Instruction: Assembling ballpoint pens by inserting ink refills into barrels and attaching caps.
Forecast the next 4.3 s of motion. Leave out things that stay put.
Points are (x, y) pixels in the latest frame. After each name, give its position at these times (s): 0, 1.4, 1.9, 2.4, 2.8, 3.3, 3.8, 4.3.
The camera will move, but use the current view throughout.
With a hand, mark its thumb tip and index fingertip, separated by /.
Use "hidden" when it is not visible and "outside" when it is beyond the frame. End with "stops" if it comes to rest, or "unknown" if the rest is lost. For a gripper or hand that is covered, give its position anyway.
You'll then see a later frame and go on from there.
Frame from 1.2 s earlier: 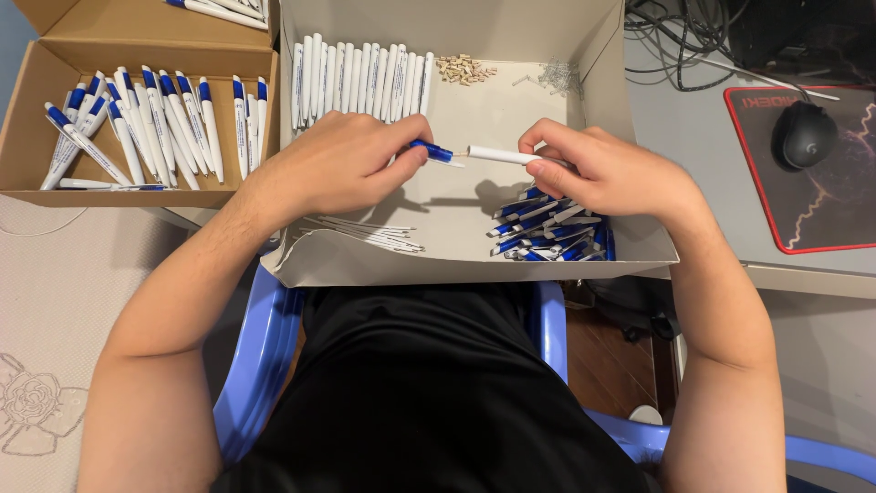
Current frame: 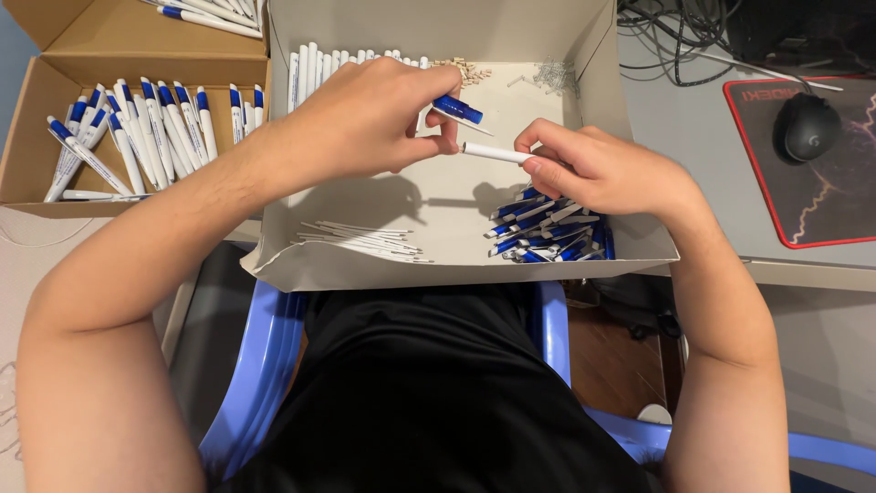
white pen barrel: (509, 156) (514, 147) (523, 113) (524, 111) (524, 115) (517, 137) (513, 137) (513, 145)
blue pen cap with white clip: (458, 111) (482, 45) (508, 174) hidden hidden hidden hidden hidden
left hand: (444, 139)/(436, 126) (484, 63)/(481, 68) (503, 200)/(442, 164) (566, 226)/(524, 215) (558, 224)/(537, 211) (469, 125)/(453, 122) (456, 110)/(454, 122) (447, 50)/(444, 49)
right hand: (528, 164)/(526, 168) (532, 159)/(530, 167) (539, 135)/(543, 135) (539, 134)/(544, 132) (542, 135)/(545, 133) (534, 147)/(537, 151) (533, 147)/(534, 152) (525, 166)/(526, 163)

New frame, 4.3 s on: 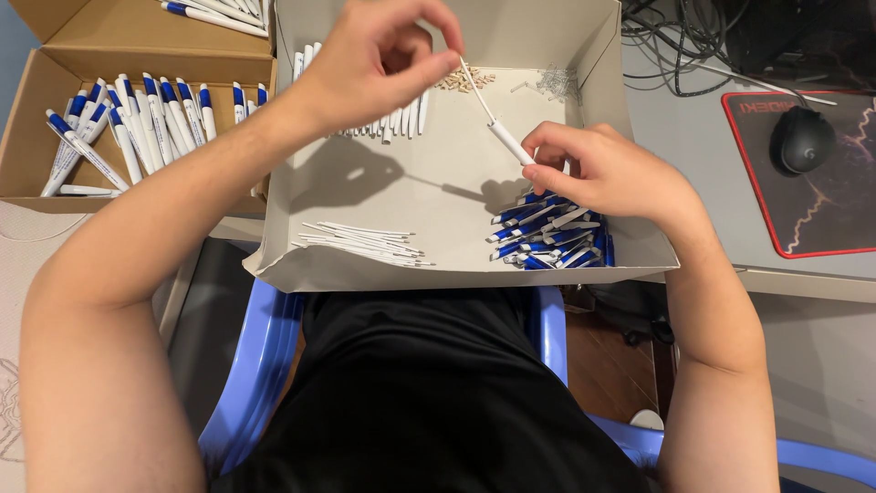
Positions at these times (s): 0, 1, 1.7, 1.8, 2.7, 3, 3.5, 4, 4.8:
white pen barrel: (517, 151) (519, 155) (513, 169) (511, 171) (488, 137) (484, 116) (517, 152) (512, 148) (466, 80)
thin white ink refill: (478, 93) (376, 208) hidden hidden hidden hidden hidden hidden hidden
left hand: (455, 56)/(453, 55) (344, 194)/(342, 201) (369, 232)/(387, 222) (400, 209)/(415, 189) (482, 120)/(481, 112) (492, 125)/(497, 112) (493, 152)/(498, 153) (484, 117)/(488, 142) (424, 83)/(459, 75)
right hand: (529, 172)/(529, 169) (532, 176)/(525, 175) (532, 181)/(522, 177) (531, 181)/(522, 178) (520, 198)/(511, 188) (520, 200)/(510, 189) (526, 212)/(490, 183) (527, 218)/(491, 169) (526, 205)/(499, 183)

